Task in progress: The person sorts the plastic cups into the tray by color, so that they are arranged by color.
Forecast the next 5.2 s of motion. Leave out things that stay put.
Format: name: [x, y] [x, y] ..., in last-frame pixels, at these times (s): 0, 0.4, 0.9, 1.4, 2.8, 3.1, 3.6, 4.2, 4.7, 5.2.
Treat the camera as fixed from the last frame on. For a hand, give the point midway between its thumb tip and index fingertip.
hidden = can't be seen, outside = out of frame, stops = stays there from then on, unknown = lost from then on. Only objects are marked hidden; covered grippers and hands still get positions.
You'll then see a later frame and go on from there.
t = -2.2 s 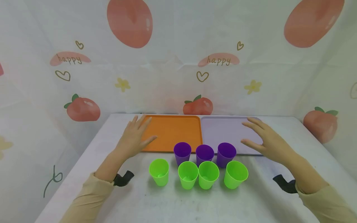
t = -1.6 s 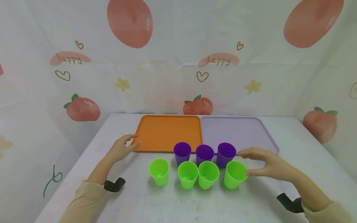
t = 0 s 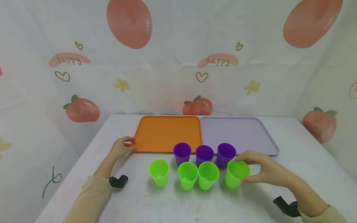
green plastic cup: [237, 173] [239, 167] [240, 159] [232, 147] [197, 129] [190, 127] [176, 126] [161, 125] [154, 129] [150, 133]
right hand: [238, 173] [242, 167] [242, 158] [235, 147] [196, 126] [188, 124] [173, 122] [157, 122] [149, 125] [144, 129]

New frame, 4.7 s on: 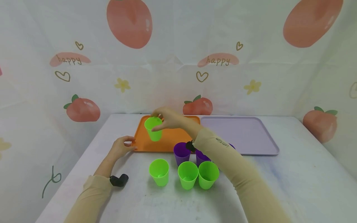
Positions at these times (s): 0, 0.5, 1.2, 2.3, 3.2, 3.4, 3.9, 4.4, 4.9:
green plastic cup: [154, 129] [150, 132] [147, 138] stops
right hand: [149, 125] [144, 128] [141, 135] [167, 122] [204, 135] [208, 143] [213, 162] [212, 175] [209, 175]

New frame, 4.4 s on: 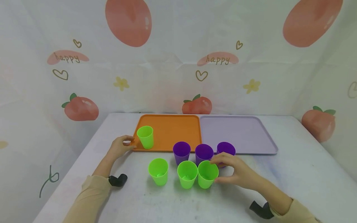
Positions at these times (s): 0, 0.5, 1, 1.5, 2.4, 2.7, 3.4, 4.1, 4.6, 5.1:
green plastic cup: [208, 174] [207, 174] [208, 174] [210, 173] [218, 162] [220, 156] [217, 145] [208, 134] [198, 129] [189, 126]
right hand: [211, 175] [209, 175] [206, 175] [207, 175] [218, 163] [220, 158] [218, 146] [208, 133] [197, 127] [188, 124]

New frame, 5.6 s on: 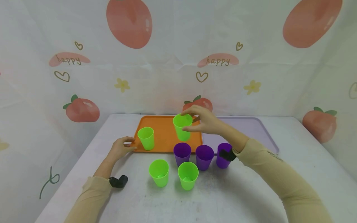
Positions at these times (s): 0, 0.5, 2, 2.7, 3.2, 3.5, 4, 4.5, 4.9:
green plastic cup: [182, 126] [174, 126] [166, 135] [164, 137] stops
right hand: [181, 123] [172, 122] [162, 132] [161, 135] [160, 136] [160, 136] [160, 134] [166, 127] [179, 130]

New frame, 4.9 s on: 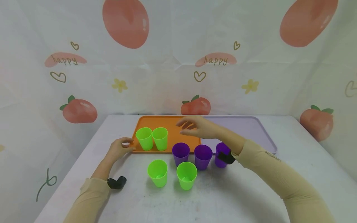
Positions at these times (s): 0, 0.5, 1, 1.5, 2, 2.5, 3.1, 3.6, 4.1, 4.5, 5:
green plastic cup: [187, 175] [187, 175] [187, 175] [187, 175] [187, 175] [186, 176] [186, 176] [186, 176] [188, 172] [189, 169] [192, 167]
right hand: [177, 131] [188, 140] [190, 151] [189, 160] [187, 170] [186, 174] [185, 175] [185, 174] [186, 171] [187, 168] [191, 165]

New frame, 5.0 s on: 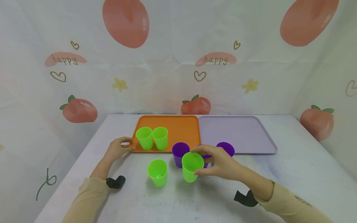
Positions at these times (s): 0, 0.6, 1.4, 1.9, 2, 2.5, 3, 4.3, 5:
green plastic cup: [192, 167] [195, 163] [205, 145] [208, 135] [208, 134] [207, 130] [200, 128] [186, 127] [181, 129]
right hand: [191, 165] [195, 161] [207, 142] [210, 132] [210, 131] [208, 125] [201, 123] [184, 122] [178, 123]

